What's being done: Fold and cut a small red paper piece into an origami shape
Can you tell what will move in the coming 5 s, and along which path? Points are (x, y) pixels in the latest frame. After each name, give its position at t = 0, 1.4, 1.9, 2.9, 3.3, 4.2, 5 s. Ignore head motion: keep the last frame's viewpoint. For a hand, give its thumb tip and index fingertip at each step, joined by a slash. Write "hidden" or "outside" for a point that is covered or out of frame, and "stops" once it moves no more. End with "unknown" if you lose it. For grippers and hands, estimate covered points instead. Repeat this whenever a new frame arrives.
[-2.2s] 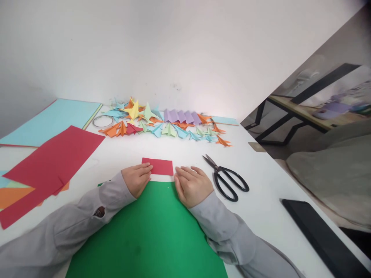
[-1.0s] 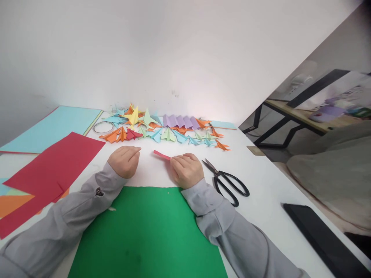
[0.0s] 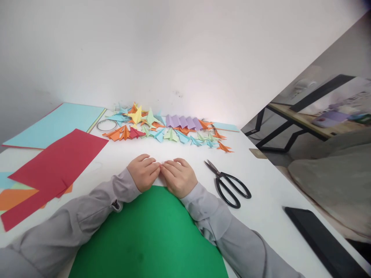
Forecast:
small red paper piece: (161, 164) (156, 156) (161, 166) (159, 180) (159, 180) (162, 156) (160, 154)
left hand: (158, 169)/(160, 170) (150, 151)/(149, 154) (160, 161)/(157, 163) (160, 162)/(157, 164) (159, 162)/(159, 163) (159, 159)/(157, 153) (160, 163)/(151, 145)
right hand: (165, 171)/(158, 169) (168, 159)/(169, 156) (168, 159)/(169, 166) (163, 165)/(165, 165) (164, 164)/(166, 165) (165, 167)/(164, 162) (165, 163)/(169, 156)

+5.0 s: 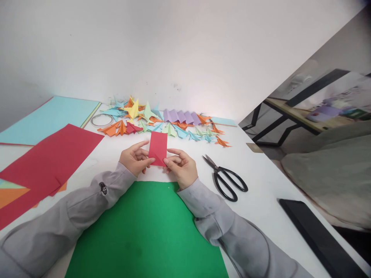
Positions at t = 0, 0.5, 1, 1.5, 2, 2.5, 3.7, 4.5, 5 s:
small red paper piece: (158, 150) (161, 155) (161, 163) (157, 171) (156, 174) (157, 174) (162, 157) (162, 161) (160, 171)
left hand: (158, 159)/(149, 140) (159, 156)/(156, 156) (160, 160)/(157, 163) (159, 157)/(151, 166) (159, 156)/(148, 163) (156, 150)/(149, 164) (156, 161)/(160, 158) (161, 163)/(153, 160) (160, 165)/(159, 164)
right hand: (163, 159)/(167, 151) (160, 165)/(163, 159) (165, 158)/(165, 160) (162, 160)/(161, 164) (161, 162)/(161, 167) (161, 160)/(162, 167) (170, 155)/(167, 150) (161, 163)/(169, 157) (161, 163)/(163, 162)

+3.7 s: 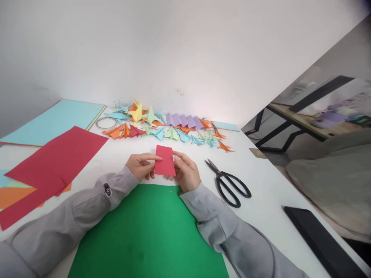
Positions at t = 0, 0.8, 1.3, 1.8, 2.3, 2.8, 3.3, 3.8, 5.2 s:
small red paper piece: (165, 161) (165, 164) (163, 174) (161, 176) (161, 176) (159, 171) (158, 168) (158, 171) (159, 178)
left hand: (159, 164)/(163, 161) (164, 167)/(156, 163) (163, 168)/(162, 167) (163, 168)/(162, 167) (162, 167)/(161, 168) (163, 165)/(160, 164) (160, 163)/(159, 163) (162, 166)/(161, 166) (164, 174)/(164, 171)
right hand: (173, 159)/(170, 153) (164, 166)/(172, 160) (164, 166)/(165, 165) (163, 167)/(166, 166) (163, 167)/(166, 166) (164, 165)/(165, 164) (163, 167)/(164, 165) (161, 168)/(163, 167) (159, 174)/(174, 186)

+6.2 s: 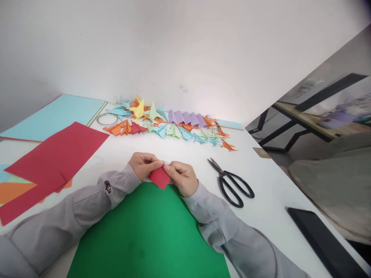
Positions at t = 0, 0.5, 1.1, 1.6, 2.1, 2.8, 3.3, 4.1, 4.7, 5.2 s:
small red paper piece: (160, 177) (163, 173) (167, 166) (166, 166) (160, 162) (160, 166) (159, 165) (158, 170) (159, 165) (163, 164)
left hand: (168, 163)/(160, 168) (166, 162)/(161, 172) (166, 159)/(154, 173) (169, 164)/(163, 165) (170, 171)/(164, 165) (166, 159)/(163, 161) (163, 157)/(162, 158) (166, 166)/(164, 165) (163, 165)/(166, 167) (160, 162)/(164, 164)
right hand: (164, 165)/(171, 179) (167, 162)/(175, 175) (174, 156)/(181, 171) (173, 157)/(178, 172) (168, 159)/(173, 170) (169, 160)/(171, 171) (162, 169)/(167, 167) (164, 167)/(166, 170) (168, 168)/(163, 166) (174, 165)/(169, 165)

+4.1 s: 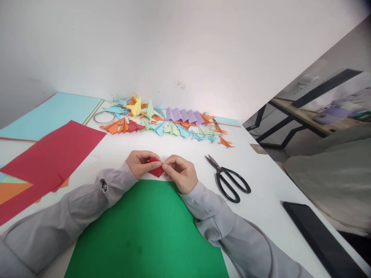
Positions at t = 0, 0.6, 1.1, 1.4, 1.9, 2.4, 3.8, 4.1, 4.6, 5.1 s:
small red paper piece: (156, 168) (157, 163) (160, 161) (161, 162) (158, 162) (160, 160) (162, 159) (161, 160) (161, 165) (159, 173)
left hand: (163, 164)/(162, 163) (161, 162)/(164, 164) (158, 159)/(161, 161) (160, 161)/(162, 162) (158, 166)/(161, 167) (156, 164)/(160, 166) (154, 159)/(157, 159) (156, 160)/(161, 160) (159, 166)/(165, 167) (161, 167)/(167, 169)
right hand: (162, 165)/(163, 167) (166, 166)/(160, 164) (171, 162)/(166, 162) (166, 165)/(162, 161) (165, 166)/(159, 165) (169, 163)/(161, 163) (172, 162)/(166, 160) (168, 162)/(164, 159) (166, 167)/(161, 167) (166, 166)/(164, 170)

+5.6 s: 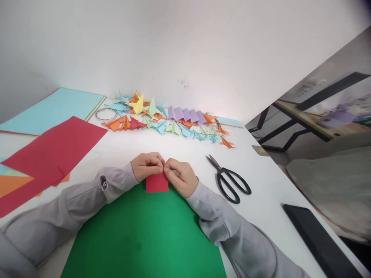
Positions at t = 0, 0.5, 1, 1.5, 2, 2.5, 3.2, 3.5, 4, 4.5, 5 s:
small red paper piece: (157, 181) (160, 177) (171, 168) (165, 175) (165, 171) (166, 162) (164, 170) (164, 173) (165, 166) (164, 170) (163, 162)
left hand: (163, 169)/(162, 175) (159, 165)/(155, 171) (158, 156)/(155, 161) (164, 166)/(162, 172) (163, 163)/(162, 169) (167, 165)/(162, 163) (165, 160)/(160, 168) (167, 163)/(161, 169) (165, 156)/(161, 166) (169, 161)/(160, 167) (165, 154)/(161, 160)
right hand: (165, 169)/(166, 177) (164, 164)/(166, 170) (177, 156)/(179, 162) (165, 159)/(173, 169) (170, 153)/(175, 166) (173, 151)/(173, 158) (166, 155)/(167, 163) (164, 157)/(166, 166) (168, 154)/(166, 159) (168, 155)/(164, 160) (171, 151)/(173, 162)

